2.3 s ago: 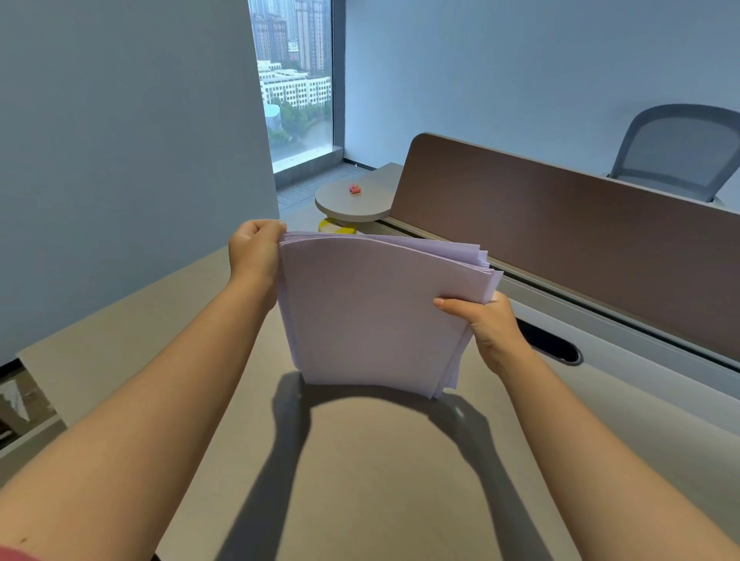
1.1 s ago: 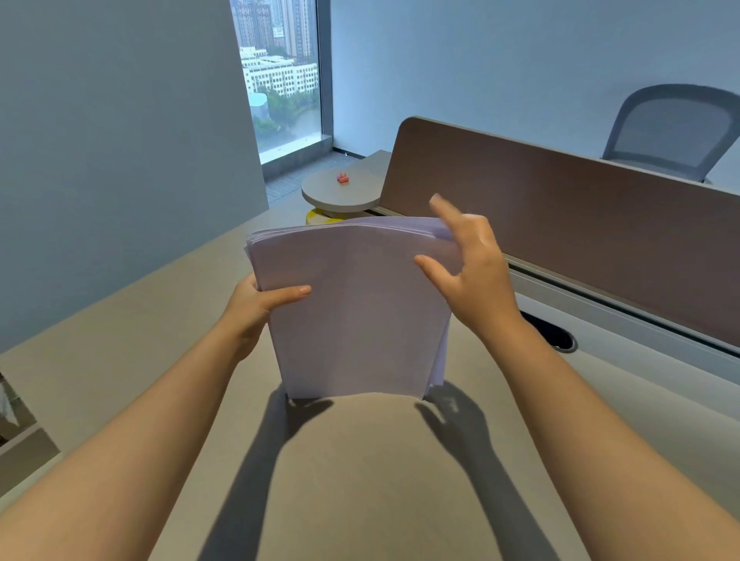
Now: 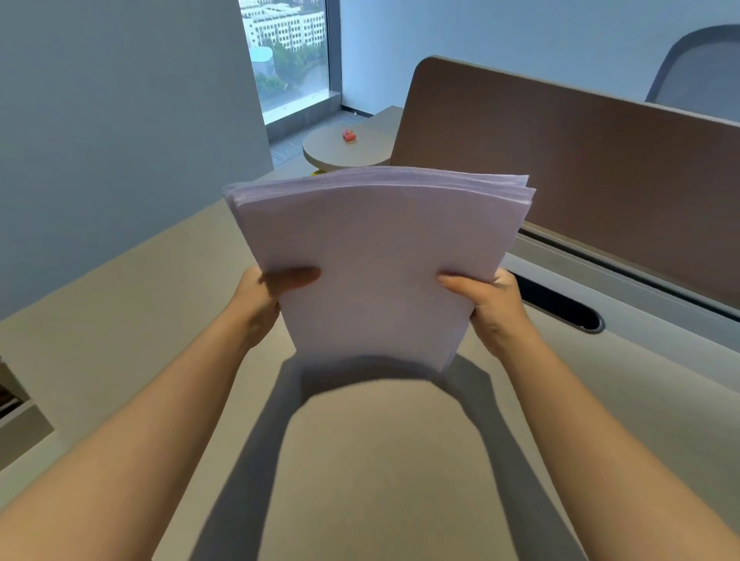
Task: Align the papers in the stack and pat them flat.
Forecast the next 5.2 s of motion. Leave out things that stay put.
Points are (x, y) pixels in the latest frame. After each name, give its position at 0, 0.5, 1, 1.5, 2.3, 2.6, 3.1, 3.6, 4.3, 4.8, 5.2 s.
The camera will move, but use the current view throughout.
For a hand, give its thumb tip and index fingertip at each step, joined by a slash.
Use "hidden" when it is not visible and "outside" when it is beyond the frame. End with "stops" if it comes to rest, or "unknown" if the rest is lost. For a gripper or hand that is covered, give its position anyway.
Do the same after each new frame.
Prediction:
stack of white paper: (379, 272) (379, 286) (381, 283) (352, 343) (341, 319) (348, 303) (349, 298) (290, 325) (301, 410) (147, 416) (41, 342)
left hand: (320, 284)/(317, 246) (328, 295)/(324, 258) (338, 315)/(328, 290) (299, 272)/(291, 252) (262, 282)/(247, 263) (269, 296)/(263, 273) (274, 317)/(267, 292) (214, 277)/(225, 280) (181, 384)/outside (21, 450)/(19, 429) outside
right hand: (431, 280)/(441, 261) (433, 285)/(441, 261) (432, 282)/(439, 266) (433, 272)/(410, 278) (443, 305)/(436, 288) (435, 309)/(437, 292) (442, 333)/(438, 322) (413, 299)/(450, 255) (413, 299)/(413, 256) (319, 308)/(338, 258) (247, 319)/(234, 294)

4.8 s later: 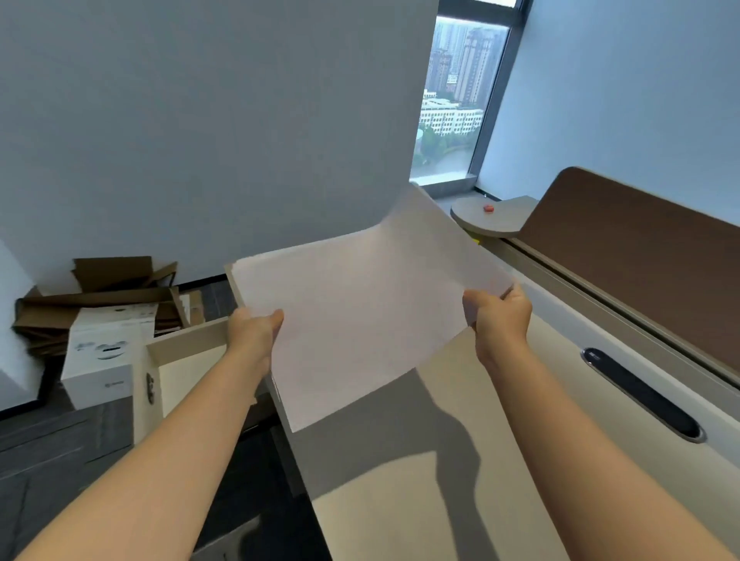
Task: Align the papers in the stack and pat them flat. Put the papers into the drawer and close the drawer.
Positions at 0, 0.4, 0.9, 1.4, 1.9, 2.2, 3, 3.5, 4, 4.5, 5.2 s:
stack of white paper: (368, 307) (319, 261) (336, 291) (251, 285) (114, 317) (119, 346) (217, 356) (212, 364) (212, 364) hidden hidden
light wooden drawer: (183, 376) (183, 376) (183, 376) (183, 376) (183, 376) (183, 376) (183, 376) (183, 376) (212, 370) (246, 359) (257, 360)
left hand: (283, 313)/(276, 306) (250, 260)/(244, 242) (279, 300)/(275, 285) (187, 305)/(190, 296) (45, 345)/(50, 338) (69, 369)/(74, 366) (201, 371)/(203, 369) (173, 376)/(170, 367) (156, 383)/(170, 381) (233, 361)/(237, 356) (252, 355)/(261, 353)
right hand: (460, 294)/(478, 271) (400, 296)/(399, 278) (396, 321)/(393, 309) (337, 290)/(328, 287) (233, 305)/(239, 298) (249, 322)/(256, 318) (258, 319)/(260, 304) stops

